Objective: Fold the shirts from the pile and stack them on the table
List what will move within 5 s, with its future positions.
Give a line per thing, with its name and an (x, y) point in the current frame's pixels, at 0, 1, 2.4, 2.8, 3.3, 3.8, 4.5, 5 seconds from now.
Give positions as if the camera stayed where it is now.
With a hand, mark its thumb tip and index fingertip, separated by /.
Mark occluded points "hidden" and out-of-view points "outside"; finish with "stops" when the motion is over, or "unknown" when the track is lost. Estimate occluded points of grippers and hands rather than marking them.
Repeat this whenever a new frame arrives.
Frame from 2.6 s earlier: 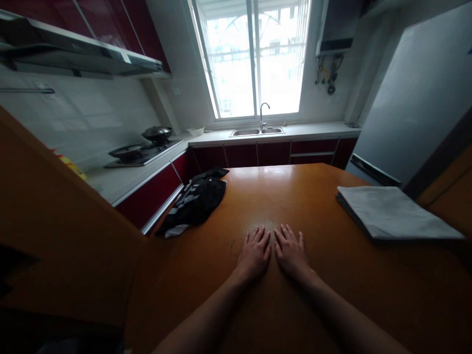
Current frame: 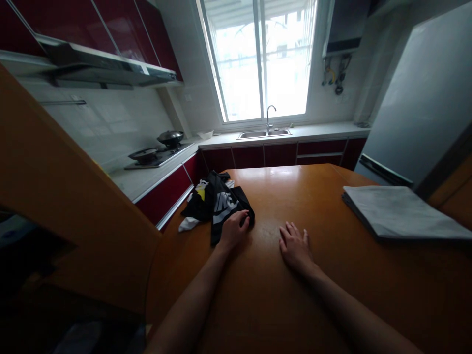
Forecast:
black Nike T-shirt: (227, 205) (258, 211) (268, 201) (270, 200) (269, 201) (268, 225) (274, 242) (325, 261)
left hand: (247, 218)/(249, 212) (259, 223)/(264, 219) (232, 183)/(232, 180) (234, 180)/(234, 178) (236, 185)/(236, 182) (265, 268)/(265, 264) (232, 224)/(236, 220) (268, 230)/(270, 221)
right hand: (283, 239)/(280, 228) (284, 231)/(282, 224) (291, 226)/(289, 219) (290, 225)/(288, 220) (292, 226)/(288, 220) (298, 227)/(293, 222) (290, 237)/(285, 232) (387, 270)/(374, 265)

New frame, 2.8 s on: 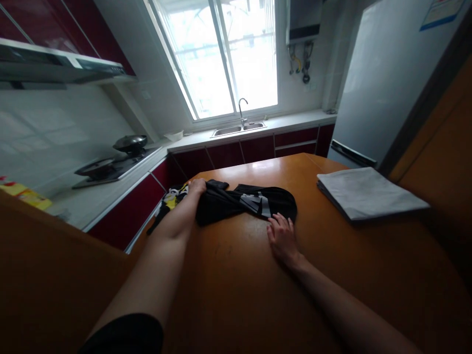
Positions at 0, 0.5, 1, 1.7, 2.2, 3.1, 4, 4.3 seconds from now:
black Nike T-shirt: (246, 203) (244, 205) (245, 227) (252, 243) (303, 251) (295, 237) (287, 234) (289, 246)
left hand: (207, 185)/(207, 184) (207, 192)/(207, 189) (245, 281)/(245, 277) (200, 241)/(206, 235) (247, 236)/(249, 226) (221, 195)/(216, 190) (221, 253)/(224, 252) (223, 329)/(221, 330)
right hand: (269, 226)/(267, 221) (271, 227)/(267, 221) (276, 228)/(272, 222) (267, 243)/(261, 238) (361, 257)/(350, 253) (375, 239)/(364, 229) (379, 249)/(374, 241) (392, 253)/(387, 244)

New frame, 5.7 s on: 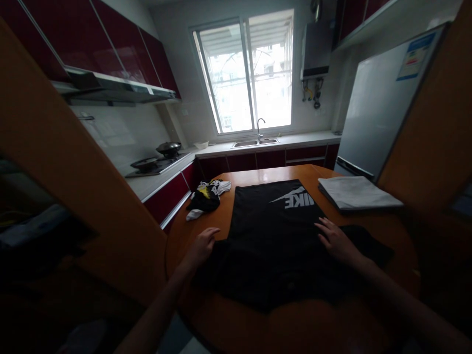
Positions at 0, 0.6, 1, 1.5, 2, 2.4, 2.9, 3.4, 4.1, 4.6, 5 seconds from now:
black Nike T-shirt: (276, 242) (279, 226) (273, 217) (274, 223) stops
left hand: (215, 237)/(223, 230) (252, 221)/(249, 212) (259, 219)/(254, 210) (264, 225)/(267, 216) (259, 227)/(263, 218) (261, 226)/(265, 218) (260, 227)/(263, 220) (259, 228)/(263, 219) (250, 221)/(247, 211) stops
right hand: (320, 235)/(316, 225) (304, 227)/(305, 217) (287, 220)/(288, 211) (288, 222)/(283, 212) (292, 222)/(286, 212) (290, 221)/(283, 212) (289, 223)/(281, 214) (284, 224)/(278, 214) (300, 219)/(301, 209) (302, 221)/(308, 211) (299, 220)/(304, 211)

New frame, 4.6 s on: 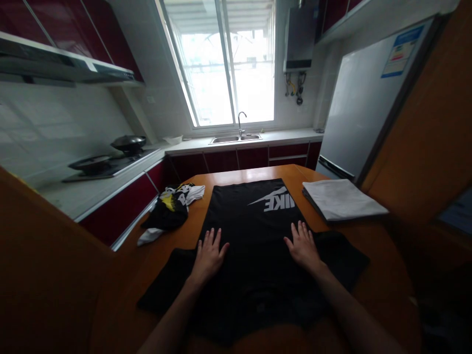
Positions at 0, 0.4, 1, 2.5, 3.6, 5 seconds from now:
left hand: (226, 244)/(219, 231) (224, 241)/(217, 230) (209, 216)/(213, 212) (207, 185)/(211, 181) (255, 269)/(255, 248) (191, 251)/(187, 240)
right hand: (286, 238)/(293, 224) (284, 238)/(288, 225) (291, 203)/(283, 203) (297, 174)/(288, 172) (262, 253)/(260, 236) (264, 258)/(262, 244)

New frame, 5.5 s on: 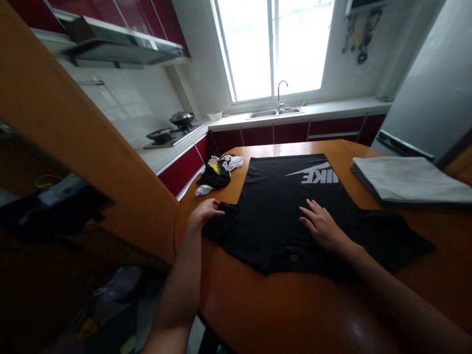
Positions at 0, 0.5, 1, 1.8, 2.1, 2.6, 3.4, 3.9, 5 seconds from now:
left hand: (227, 214)/(220, 206) (224, 217)/(218, 214) (236, 205)/(235, 195) (245, 206)/(248, 202) (248, 206)/(249, 197) (258, 208)/(263, 199) (234, 241)/(239, 237) (239, 232)/(245, 218) (258, 207)/(257, 195)
right hand: (301, 218)/(299, 210) (302, 218)/(298, 209) (298, 222)/(294, 212) (290, 232)/(284, 223) (282, 249)/(273, 240) (287, 240)/(279, 231) (286, 240)/(279, 231) (279, 244)/(273, 227) (300, 218)/(294, 209)

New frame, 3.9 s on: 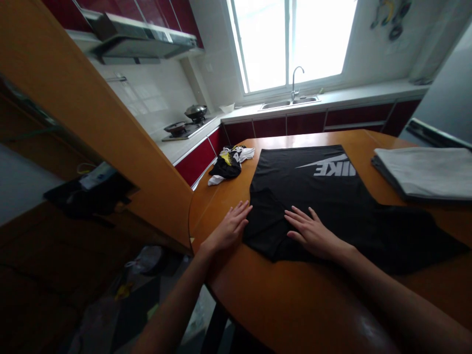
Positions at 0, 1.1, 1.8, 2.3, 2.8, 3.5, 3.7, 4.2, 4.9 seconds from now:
black Nike T-shirt: (310, 200) (310, 200) (299, 196) (299, 195) (299, 194) (296, 196) stops
left hand: (248, 219)/(254, 207) (267, 197)/(266, 185) (277, 202)/(274, 189) (277, 201)/(274, 186) (278, 201)/(275, 186) (279, 199)/(277, 186) (291, 205)/(292, 193) (326, 226)/(330, 230) (341, 223)/(351, 217)
right hand: (287, 233)/(281, 218) (310, 209)/(304, 200) (418, 197)/(413, 200) (423, 224)/(437, 224) (405, 212)/(420, 210) (376, 190)/(371, 190) (360, 195)/(357, 193) (352, 197)/(353, 197) (350, 194)/(354, 195)

